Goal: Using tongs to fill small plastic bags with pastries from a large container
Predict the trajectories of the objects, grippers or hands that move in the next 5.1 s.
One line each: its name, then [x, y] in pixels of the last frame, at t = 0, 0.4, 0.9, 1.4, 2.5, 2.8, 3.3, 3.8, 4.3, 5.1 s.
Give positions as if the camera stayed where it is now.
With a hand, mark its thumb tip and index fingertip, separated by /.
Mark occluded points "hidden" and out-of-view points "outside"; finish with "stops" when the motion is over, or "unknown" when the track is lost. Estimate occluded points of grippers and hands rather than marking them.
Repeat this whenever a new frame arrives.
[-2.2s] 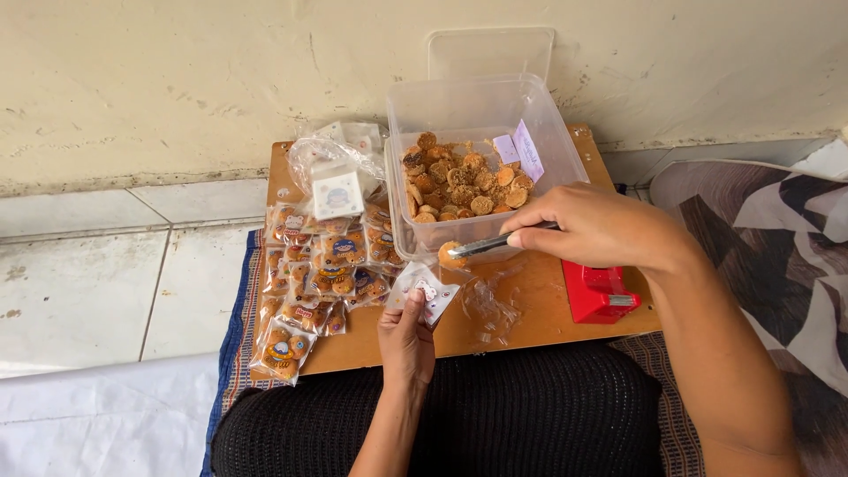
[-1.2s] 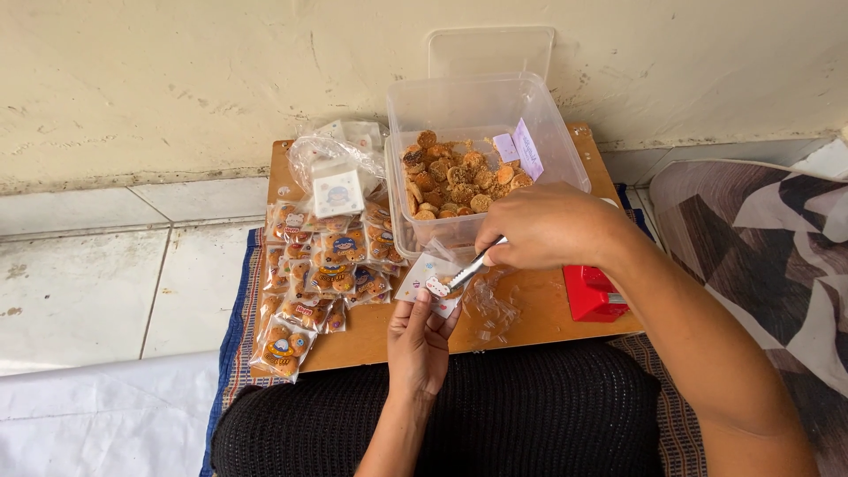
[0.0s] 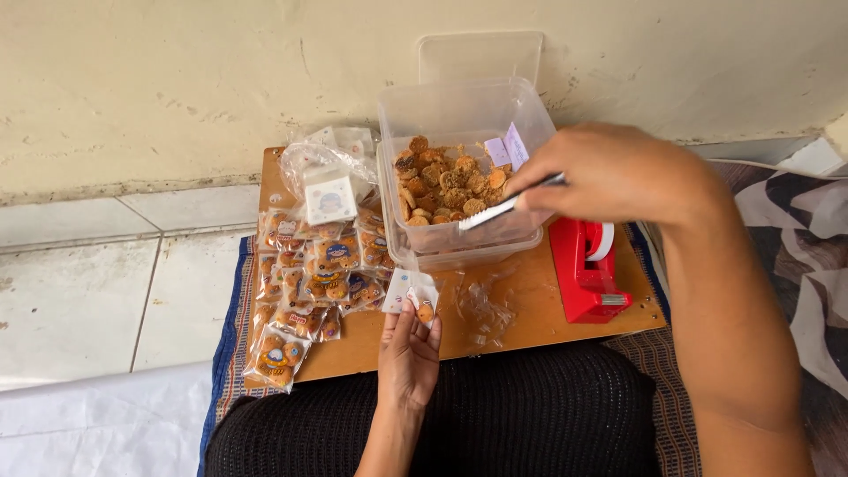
metal tongs: [506, 205] [489, 169] [484, 149] [491, 141] [483, 147] [497, 145] [502, 191] [488, 246] [461, 271] [452, 271]
small plastic bag with white bear print: [411, 293] [407, 289] [407, 292] [405, 291] [412, 290] [417, 294] [424, 296] [432, 297] [439, 299] [441, 301]
small round pastry: [425, 311] [423, 306] [422, 308] [421, 307] [426, 304] [431, 307] [439, 312] [445, 315] [454, 315] [455, 315]
small round pastry: hidden hidden hidden hidden [462, 153] [462, 153] [459, 205] [451, 268] [428, 297] [421, 306]
left hand: [405, 306]/[410, 293] [409, 310]/[406, 288] [408, 311]/[405, 290] [406, 312]/[403, 289] [411, 309]/[412, 292] [415, 311]/[415, 290] [423, 319]/[424, 295] [431, 320]/[430, 299] [437, 322]/[437, 304] [442, 323]/[434, 304]
right hand: [530, 209]/[517, 203] [514, 167]/[506, 167] [520, 146]/[519, 152] [518, 137]/[513, 140] [514, 143]/[509, 152] [514, 145]/[512, 144] [537, 189]/[517, 183] [516, 242]/[505, 240] [485, 263]/[476, 269] [472, 267]/[473, 271]

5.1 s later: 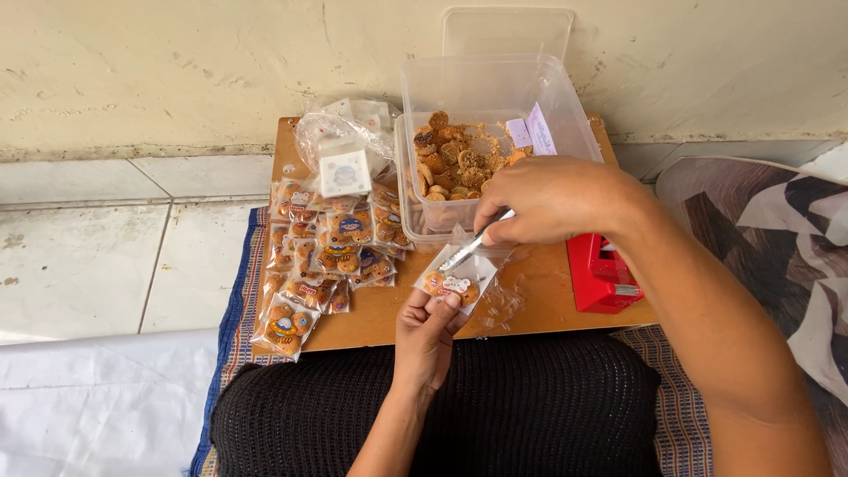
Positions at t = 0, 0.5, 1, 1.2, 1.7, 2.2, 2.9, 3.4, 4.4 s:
metal tongs: [474, 244] [532, 157] [531, 153] [530, 152] [529, 149] [529, 131] [512, 199] [482, 245] [485, 228]
small plastic bag with white bear print: [456, 278] [433, 278] stops
small round pastry: [469, 293] [448, 293] [447, 288] [449, 288] [449, 286] [442, 282] [448, 289] [448, 291] [442, 293]
small round pastry: [435, 282] [415, 287] [414, 282] [416, 282] [418, 279] [410, 278] stops
small round pastry: hidden hidden hidden hidden hidden [489, 138] [466, 216] [450, 267] [441, 269]
left hand: [456, 300]/[448, 281] [430, 297]/[432, 285] [430, 293]/[432, 279] [432, 291]/[432, 275] [434, 291]/[434, 274] [427, 288]/[425, 272] [429, 293]/[428, 284] stops
right hand: [496, 240]/[495, 246] [560, 157]/[552, 156] [576, 130]/[574, 135] [577, 140]/[574, 142] [571, 141]/[572, 141] [549, 132]/[548, 136] [542, 199]/[531, 193] [509, 239]/[504, 237] [509, 222]/[506, 225]

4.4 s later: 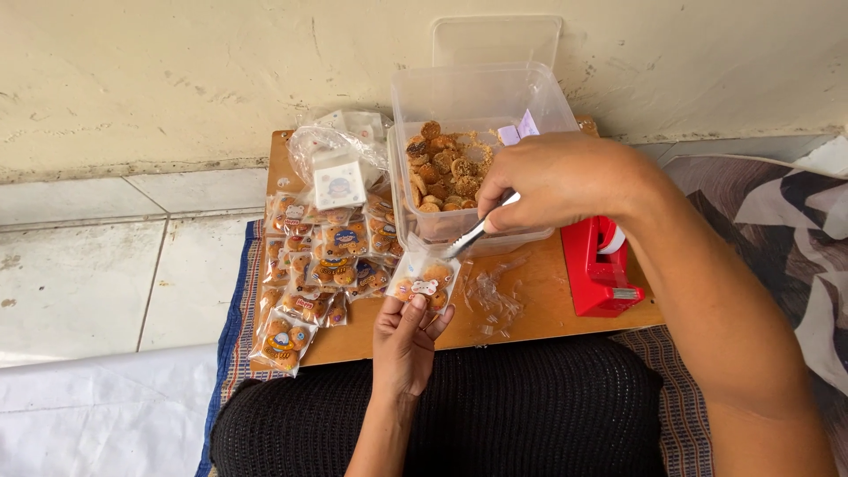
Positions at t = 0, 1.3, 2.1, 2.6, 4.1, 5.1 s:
metal tongs: [477, 232] [527, 154] hidden hidden [517, 161] [524, 148]
right hand: [501, 225]/[498, 227] [567, 152]/[575, 159] [549, 156]/[558, 158] [509, 155]/[513, 151] [558, 148]/[561, 150] [555, 148]/[546, 148]

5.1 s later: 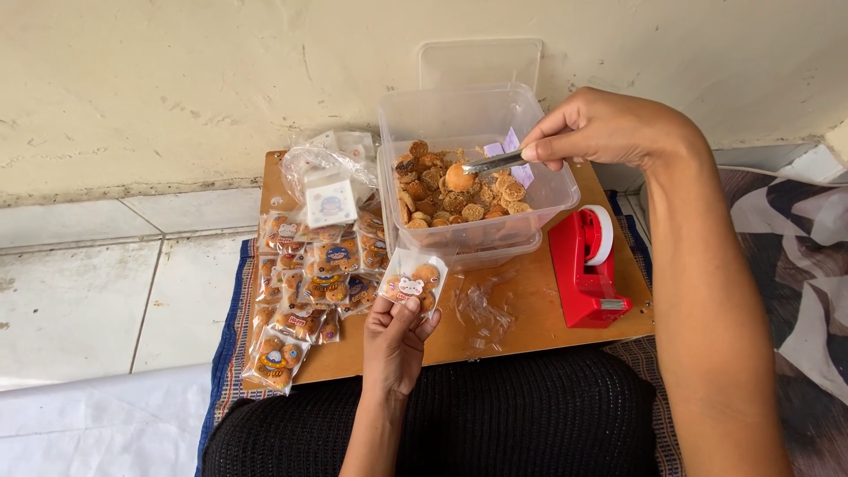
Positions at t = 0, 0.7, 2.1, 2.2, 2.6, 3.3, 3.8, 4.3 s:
metal tongs: [504, 160] [459, 227] [496, 188] [492, 200] [473, 210] [480, 212] [508, 200] [508, 200]
small round pastry: [460, 176] [422, 253] [403, 273] stops
right hand: [532, 160]/[525, 160] [488, 220]/[479, 227] [520, 186]/[537, 187] [515, 200]/[535, 191] [489, 208]/[513, 200] [482, 205]/[509, 201] [497, 192]/[526, 187] [505, 162]/[518, 153]

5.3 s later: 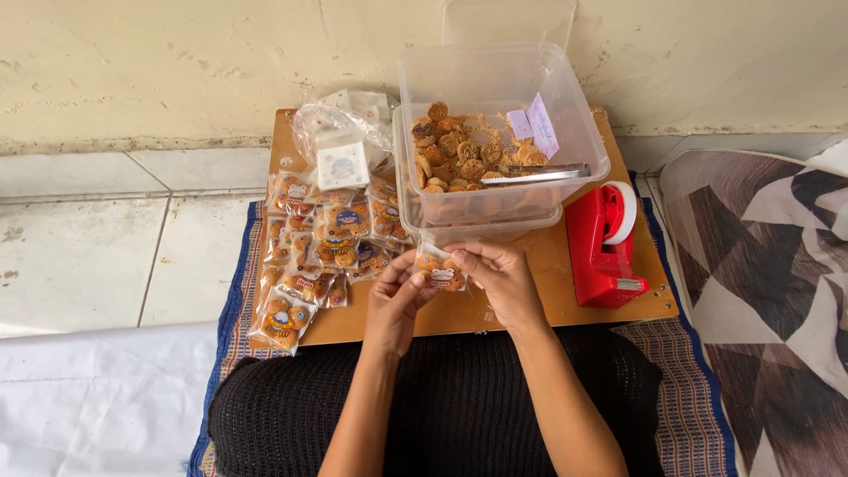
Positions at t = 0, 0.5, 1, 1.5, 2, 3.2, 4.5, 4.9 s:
left hand: [422, 275]/[420, 253] [424, 273]/[421, 264] [413, 291]/[422, 285] [417, 302]/[417, 298] [419, 308]/[417, 301] [415, 303]/[407, 299] [408, 294]/[411, 298] [412, 294]/[416, 295]
right hand: [453, 257]/[446, 249] [448, 270]/[444, 258] [448, 284]/[446, 282] [462, 292]/[447, 296] [427, 310]/[427, 308] [512, 285]/[515, 286] [462, 292]/[458, 291] [458, 289]/[460, 290]

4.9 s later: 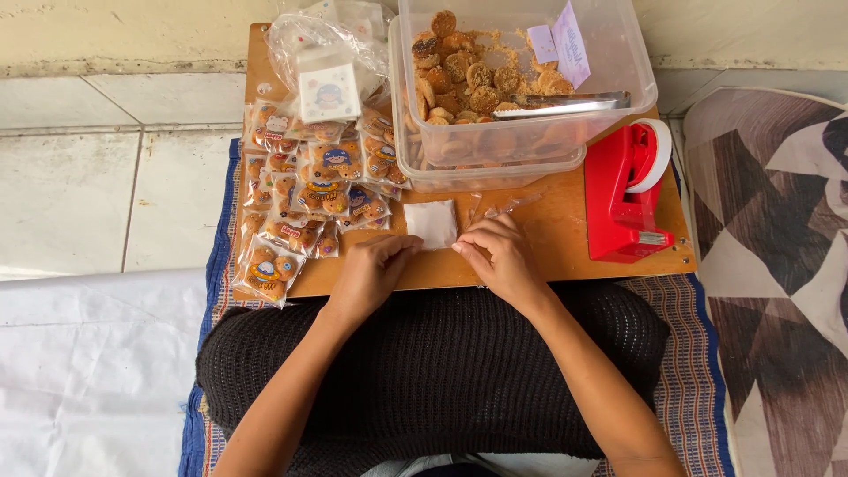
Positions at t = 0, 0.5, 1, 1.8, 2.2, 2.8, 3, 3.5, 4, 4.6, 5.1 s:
small plastic bag with white bear print: [431, 224] [430, 226] [425, 229] [420, 224] [438, 231] [437, 243] [406, 234] [328, 179] [326, 166] [309, 163] [309, 163]
left hand: [407, 251]/[411, 252] [412, 249]/[411, 244] [411, 252]/[403, 252] [405, 246]/[403, 246] [437, 248]/[430, 218] [429, 242]/[424, 246] [397, 237]/[392, 235] [312, 168]/[300, 167] [302, 177]/[291, 166] [271, 118]/[279, 114] [276, 103]/[286, 104]
right hand: [457, 246]/[460, 248] [453, 243]/[462, 251] [452, 246]/[466, 248] [434, 243]/[436, 243] [456, 228]/[454, 229] [451, 219]/[449, 220] [433, 233]/[445, 218] [343, 207]/[332, 183] [342, 192]/[333, 182] [312, 115]/[307, 114] [318, 119]/[318, 124]

